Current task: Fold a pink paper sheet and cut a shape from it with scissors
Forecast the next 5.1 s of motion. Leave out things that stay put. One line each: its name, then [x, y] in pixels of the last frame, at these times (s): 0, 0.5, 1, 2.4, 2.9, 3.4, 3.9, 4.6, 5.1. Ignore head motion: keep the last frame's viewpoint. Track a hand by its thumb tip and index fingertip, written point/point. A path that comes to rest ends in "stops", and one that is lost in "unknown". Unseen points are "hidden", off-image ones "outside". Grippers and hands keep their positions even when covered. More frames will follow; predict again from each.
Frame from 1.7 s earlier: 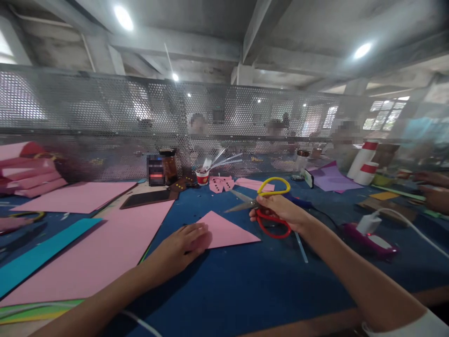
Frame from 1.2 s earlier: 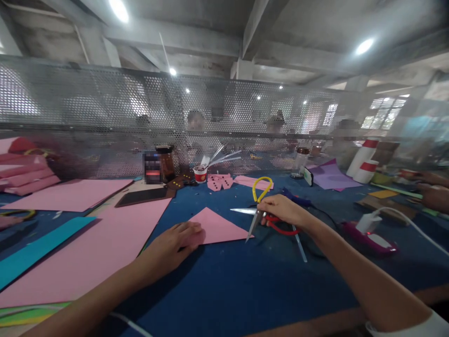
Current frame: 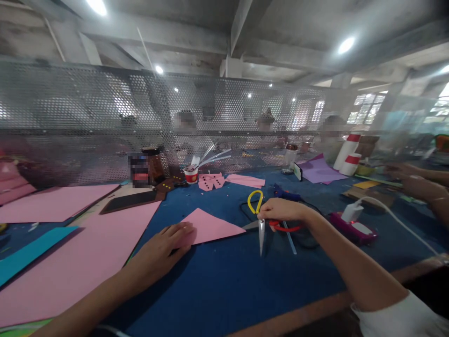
scissors with yellow and red handles: [262, 223] [256, 225] [246, 214] [251, 208] stops
pink paper folded into a triangle: [199, 227] [199, 227] [198, 217] [203, 207] stops
left hand: [190, 245]/[197, 227] [191, 243]/[196, 225] [191, 228]/[193, 216] [199, 216]/[202, 208] [199, 219]/[198, 202] [206, 223]/[214, 212] [207, 217]/[214, 209] [225, 220]/[231, 209] [226, 219]/[228, 207]
right hand: [258, 219]/[271, 224] [252, 221]/[265, 226] [240, 211]/[252, 217] [248, 204]/[257, 209] [247, 207]/[257, 210] stops

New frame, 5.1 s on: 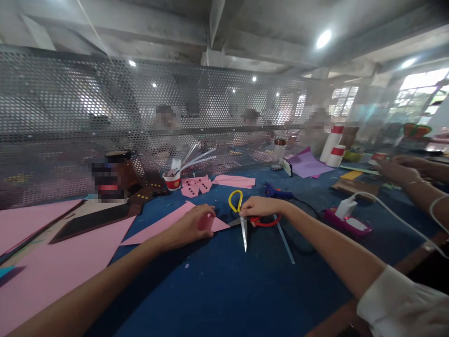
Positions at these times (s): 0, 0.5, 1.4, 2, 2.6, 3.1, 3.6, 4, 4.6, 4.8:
left hand: [213, 233]/[216, 218] [214, 230]/[219, 217] [192, 231]/[202, 217] [157, 230]/[164, 217] [173, 234]/[182, 221] unknown

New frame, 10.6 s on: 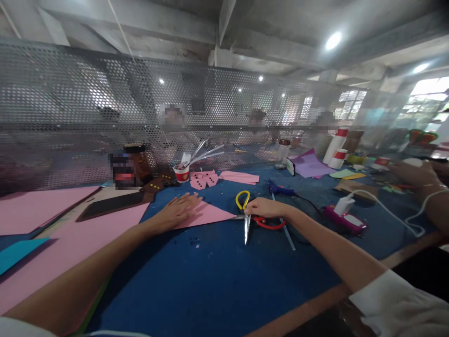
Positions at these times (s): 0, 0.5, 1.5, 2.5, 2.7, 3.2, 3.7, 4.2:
scissors with yellow and red handles: [248, 217] [243, 217] [240, 218] [240, 218] [238, 219] [234, 220] stops
right hand: [245, 213]/[257, 215] [241, 213]/[251, 216] [237, 214]/[249, 218] [237, 214]/[249, 218] [237, 214]/[248, 218] [229, 214]/[243, 218] [227, 216]/[242, 219] [226, 217]/[241, 220]

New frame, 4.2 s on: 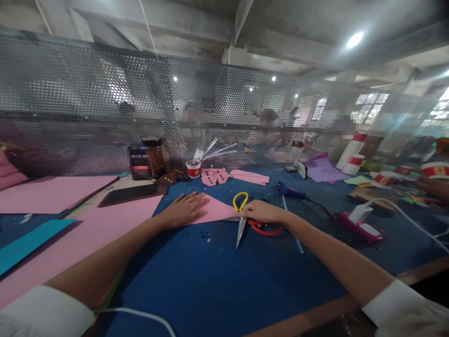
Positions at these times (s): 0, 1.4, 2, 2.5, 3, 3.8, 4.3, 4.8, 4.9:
scissors with yellow and red handles: [243, 219] [239, 220] [243, 217] [237, 220] stops
left hand: [205, 213]/[210, 199] [192, 216]/[199, 202] [193, 215]/[201, 203] [193, 219]/[202, 208] unknown
right hand: [238, 214]/[252, 219] [234, 215]/[249, 220] [238, 212]/[252, 218] [235, 214]/[247, 220] stops

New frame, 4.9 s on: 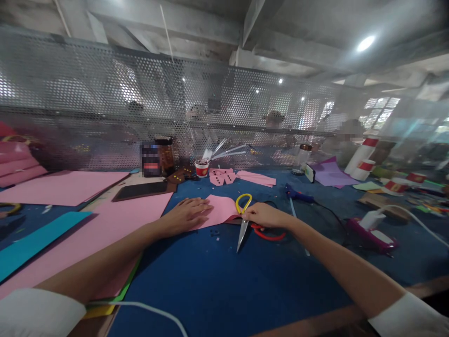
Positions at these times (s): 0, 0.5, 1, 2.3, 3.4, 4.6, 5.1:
scissors with yellow and red handles: [246, 221] [242, 221] [240, 221] [238, 222] [237, 224] [233, 225] [231, 225]
right hand: [243, 216]/[255, 222] [240, 216]/[251, 222] [238, 216]/[250, 222] [236, 218]/[248, 223] [235, 219]/[248, 225] [230, 219]/[242, 226] [230, 220]/[241, 225]

